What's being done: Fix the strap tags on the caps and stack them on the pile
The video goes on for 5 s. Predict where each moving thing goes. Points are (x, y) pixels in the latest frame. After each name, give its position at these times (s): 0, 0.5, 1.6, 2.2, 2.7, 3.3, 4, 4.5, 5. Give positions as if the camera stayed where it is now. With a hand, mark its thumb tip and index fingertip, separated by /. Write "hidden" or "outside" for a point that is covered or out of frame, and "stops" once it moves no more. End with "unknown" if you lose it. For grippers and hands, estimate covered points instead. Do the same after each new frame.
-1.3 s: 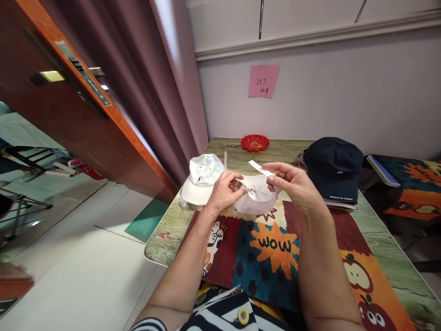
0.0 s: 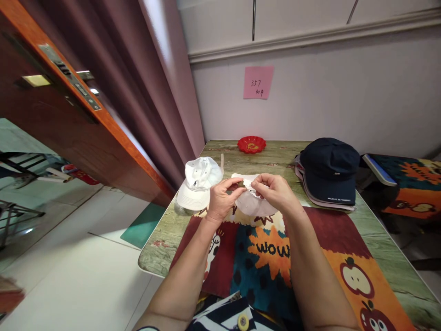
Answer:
white CK logo cap: (255, 198) (253, 197) (253, 197) (252, 198) (252, 199) (251, 200) (252, 199) (256, 195) (246, 200)
left hand: (245, 189)/(243, 181) (244, 188)/(241, 180) (242, 192)/(242, 185) (243, 194)/(244, 187) (246, 195)/(248, 189) (246, 191)/(247, 190) (240, 201)/(244, 191) (227, 172)/(235, 174) (202, 179)/(242, 173)
right hand: (253, 183)/(257, 192) (249, 185)/(254, 193) (256, 192)/(256, 194) (256, 188)/(255, 195) (254, 193)/(254, 197) (254, 192)/(253, 196) (276, 207)/(271, 193) (282, 180)/(274, 177) (266, 171)/(257, 169)

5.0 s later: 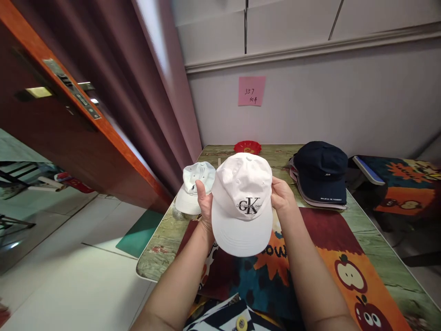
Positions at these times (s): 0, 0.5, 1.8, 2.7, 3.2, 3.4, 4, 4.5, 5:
white CK logo cap: (243, 202) (242, 198) (235, 168) (322, 148) (330, 147) (323, 160) (321, 161) (318, 163) (320, 167)
left hand: (200, 183)/(238, 176) (212, 175)/(236, 171) (205, 164)/(221, 160) (246, 203)/(247, 209) (246, 203)/(247, 209) (246, 203)/(247, 209) (246, 204)/(247, 209) (246, 206)/(248, 212) (245, 207)/(248, 213)
right hand: (261, 174)/(253, 172) (271, 167)/(258, 168) (264, 184)/(260, 185) (345, 167)/(350, 169) (351, 171)/(355, 170) (347, 180)/(354, 181) (327, 177)/(356, 173) (307, 176)/(328, 168) (254, 184)/(255, 186)

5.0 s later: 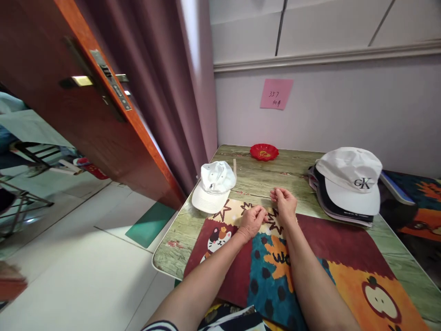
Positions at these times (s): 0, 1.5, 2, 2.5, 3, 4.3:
white polo logo cap: (214, 184) (218, 182) (246, 183) (267, 200) (278, 186) (276, 211)
left hand: (265, 210)/(267, 216) (211, 165)/(212, 167) (236, 159)/(236, 161) (240, 176)/(249, 185) (257, 172)/(256, 167) (265, 194)/(262, 192)
right hand: (275, 188)/(275, 189) (276, 188)/(275, 189) (275, 181)/(262, 182) (307, 175)/(283, 171) (302, 180)/(301, 173) (280, 182)/(280, 191)

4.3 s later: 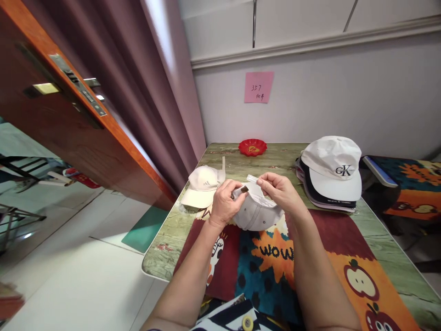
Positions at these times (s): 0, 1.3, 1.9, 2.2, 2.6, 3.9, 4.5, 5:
left hand: (246, 193)/(243, 190) (245, 192)/(243, 182) (244, 192)/(246, 184) (243, 193)/(245, 185) (244, 195)/(244, 186) (246, 202)/(246, 194) stops
right hand: (257, 180)/(259, 188) (252, 185)/(255, 194) (252, 189)/(257, 197) (250, 190)/(254, 197) (248, 190)/(251, 196) (248, 197)/(251, 202) (252, 197)/(255, 201) (253, 196)/(255, 200)

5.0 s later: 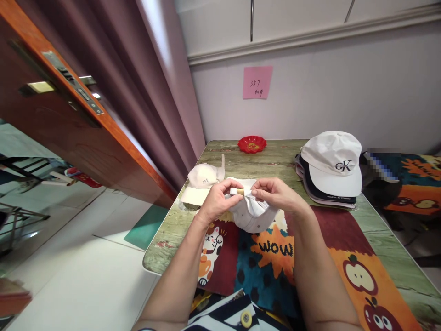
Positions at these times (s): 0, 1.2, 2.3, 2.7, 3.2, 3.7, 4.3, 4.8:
white polo logo cap: (252, 208) (251, 208) (250, 206) (248, 200) (249, 211) (249, 207) (253, 193) (257, 197)
left hand: (243, 197)/(243, 189) (242, 192)/(246, 198) (237, 192)/(234, 196) (233, 193)/(233, 196) (212, 176)/(227, 175) (198, 181)/(232, 169) (210, 168)/(240, 161) (211, 169)/(244, 162)
right hand: (250, 193)/(252, 197) (252, 197)/(255, 202) (256, 210)/(255, 204) (263, 200)/(262, 202) (275, 171)/(266, 170) (288, 168)/(268, 162) (300, 166)/(265, 156) (298, 163)/(267, 153)

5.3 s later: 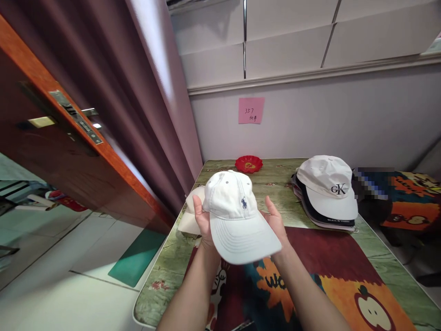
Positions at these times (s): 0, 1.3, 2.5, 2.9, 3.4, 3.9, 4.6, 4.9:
white polo logo cap: (238, 214) (329, 179) (325, 181) (322, 180) (321, 189) stops
cream cap: (191, 211) (191, 211) (191, 211) (191, 211) (205, 209) (206, 207) (251, 225) (247, 220)
left hand: (198, 195)/(227, 182) (251, 259)/(255, 258) (249, 261)/(255, 259) (246, 263)/(251, 258) (214, 202)/(191, 189) (212, 205)/(197, 188) (212, 203)/(233, 209) (224, 203)/(231, 199)
right hand: (262, 198)/(245, 204) (341, 206)/(346, 202) (313, 189)/(346, 182) (312, 194)/(353, 182) (257, 231)/(259, 222) (245, 231)/(245, 228) (266, 199)/(246, 206) (272, 205)/(264, 198)

